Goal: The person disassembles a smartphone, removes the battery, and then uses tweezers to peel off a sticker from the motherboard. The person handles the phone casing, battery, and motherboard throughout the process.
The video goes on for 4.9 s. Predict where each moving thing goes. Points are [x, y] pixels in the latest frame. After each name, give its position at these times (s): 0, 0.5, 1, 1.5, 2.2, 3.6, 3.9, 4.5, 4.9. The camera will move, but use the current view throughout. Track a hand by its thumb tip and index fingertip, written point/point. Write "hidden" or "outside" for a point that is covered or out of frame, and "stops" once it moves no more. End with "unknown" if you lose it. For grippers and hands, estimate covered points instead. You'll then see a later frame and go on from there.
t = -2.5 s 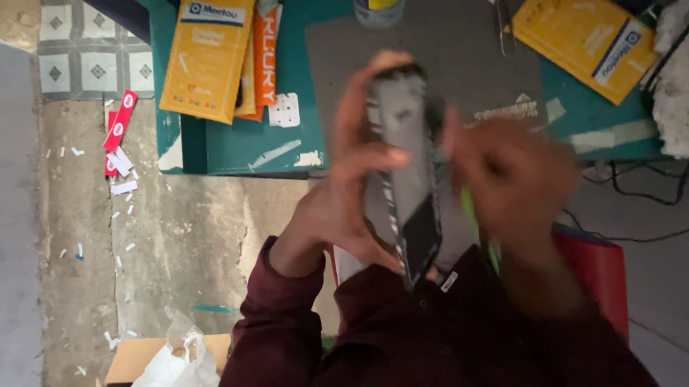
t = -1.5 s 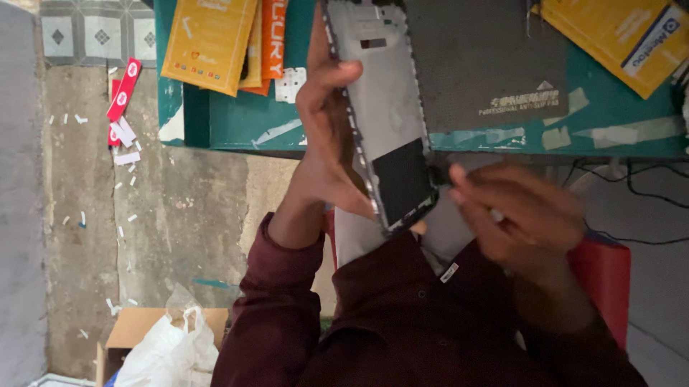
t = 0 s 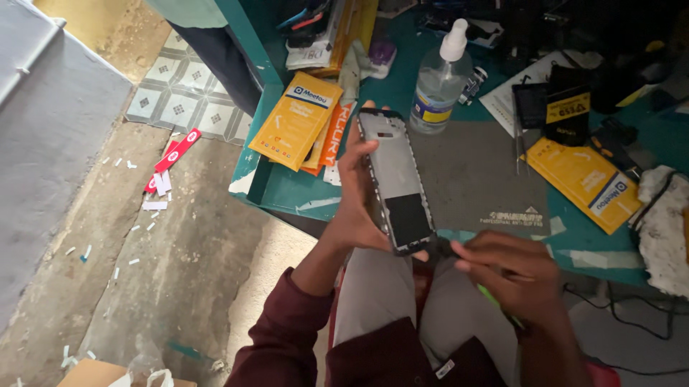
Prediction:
smartphone chassis: [395, 181] [372, 177] [387, 185] [422, 202] [413, 171] [412, 174] [414, 173] [409, 169] [407, 162]
green and black toothbrush: [480, 286] [487, 241] [492, 201] [497, 167] stops
black phone battery: [530, 105] [530, 105] [530, 105] [530, 105] hidden [592, 65] [533, 166] [422, 186] [416, 170]
left hand: [419, 260]/[369, 143] [357, 251]/[360, 108] [352, 207]/[395, 144] [415, 210]/[426, 194] [401, 192]/[412, 192] [397, 191]/[408, 189] [401, 188]/[415, 181] [397, 186]/[411, 183] [395, 184]/[408, 177]
right hand: [459, 269]/[458, 255] [448, 183]/[438, 168] [452, 186]/[462, 155] [476, 204]/[478, 196] [542, 111]/[544, 101] [610, 58]/[606, 47] [538, 166]/[534, 155] [413, 206]/[441, 168] [408, 201]/[430, 162]

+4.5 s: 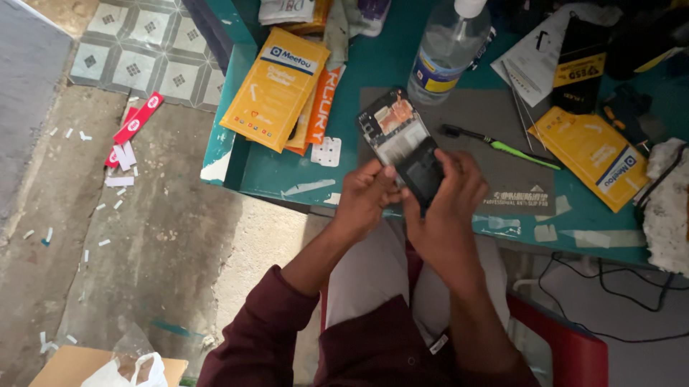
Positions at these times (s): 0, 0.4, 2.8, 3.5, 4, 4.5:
smartphone chassis: [403, 148] [402, 142] hidden [405, 170] [445, 171] [441, 175]
black phone battery: [424, 175] [417, 158] hidden [414, 184] [449, 182] [443, 183]
right hand: [409, 191]/[441, 150] [403, 186]/[429, 144] [471, 192]/[482, 170] [473, 191]/[480, 170] [466, 198]/[468, 175] [459, 202]/[459, 183]

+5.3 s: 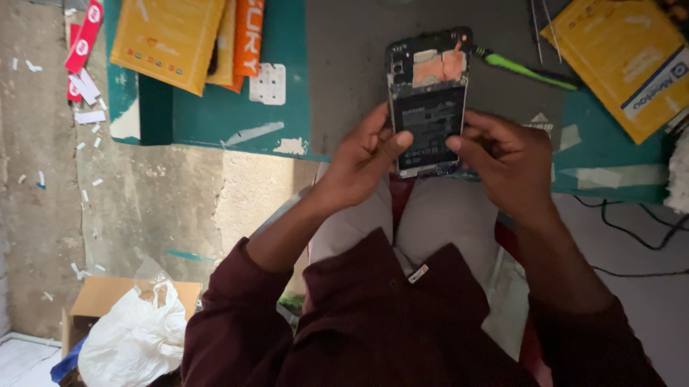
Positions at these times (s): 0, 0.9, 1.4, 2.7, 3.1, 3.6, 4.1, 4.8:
smartphone chassis: [428, 104] [443, 108] [427, 127] [331, 94] [255, 37] [186, 33] [171, 45] [174, 47]
black phone battery: [428, 127] [438, 131] [431, 149] [530, 94] [526, 97] [532, 95] [528, 93] [526, 92]
left hand: [406, 137]/[416, 101] [412, 144]/[423, 105] [390, 126]/[409, 122] [246, 57]/[335, 23] [216, 33]/outside [157, 66]/outside [116, 70]/outside [117, 73]/outside
right hand: [453, 141]/[455, 112] [466, 101]/[482, 100] [455, 106]/[462, 109] [560, 41]/outside [552, 49]/[571, 0] [556, 54]/outside [553, 46]/outside [548, 47]/outside

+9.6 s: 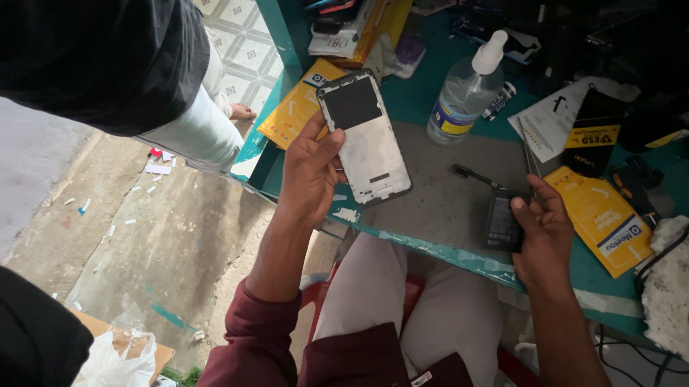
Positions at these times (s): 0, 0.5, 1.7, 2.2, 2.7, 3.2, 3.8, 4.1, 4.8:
smartphone chassis: [365, 138] [366, 138] [367, 138] [366, 138] [367, 139] [366, 139] [366, 141] [368, 145] [387, 158]
left hand: [339, 133]/[345, 106] [340, 133]/[345, 107] [340, 133]/[347, 105] [341, 133]/[348, 107] [342, 135]/[347, 106] [340, 134]/[347, 107] [340, 136]/[348, 110] [344, 138]/[350, 112] [364, 150]/[369, 119]

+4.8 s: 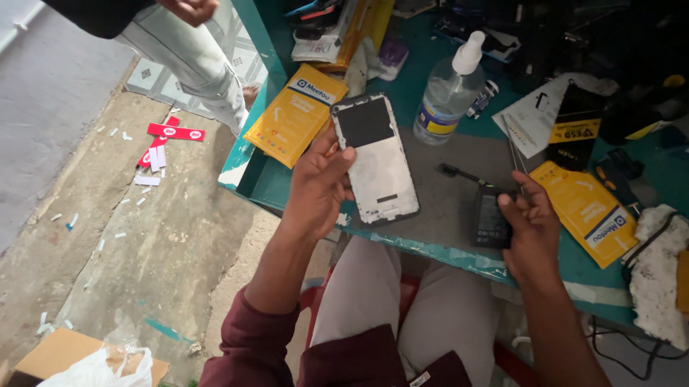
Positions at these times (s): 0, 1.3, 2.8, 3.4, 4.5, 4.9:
smartphone chassis: [376, 159] [180, 54] hidden hidden hidden hidden
green and black toothbrush: [487, 186] [487, 186] [487, 186] [487, 186] [507, 191] [520, 179]
black phone battery: [494, 217] [387, 175] hidden hidden hidden hidden
left hand: [352, 152]/[356, 120] [239, 132]/[250, 107] [362, 208]/[372, 207] [400, 227]/[403, 221] [419, 224]/[426, 211] [456, 140]/[428, 81]
right hand: [501, 199]/[512, 175] [401, 155]/[413, 127] [469, 239]/[488, 209] [472, 246]/[487, 220] [499, 209]/[510, 191] [517, 201]/[522, 193]

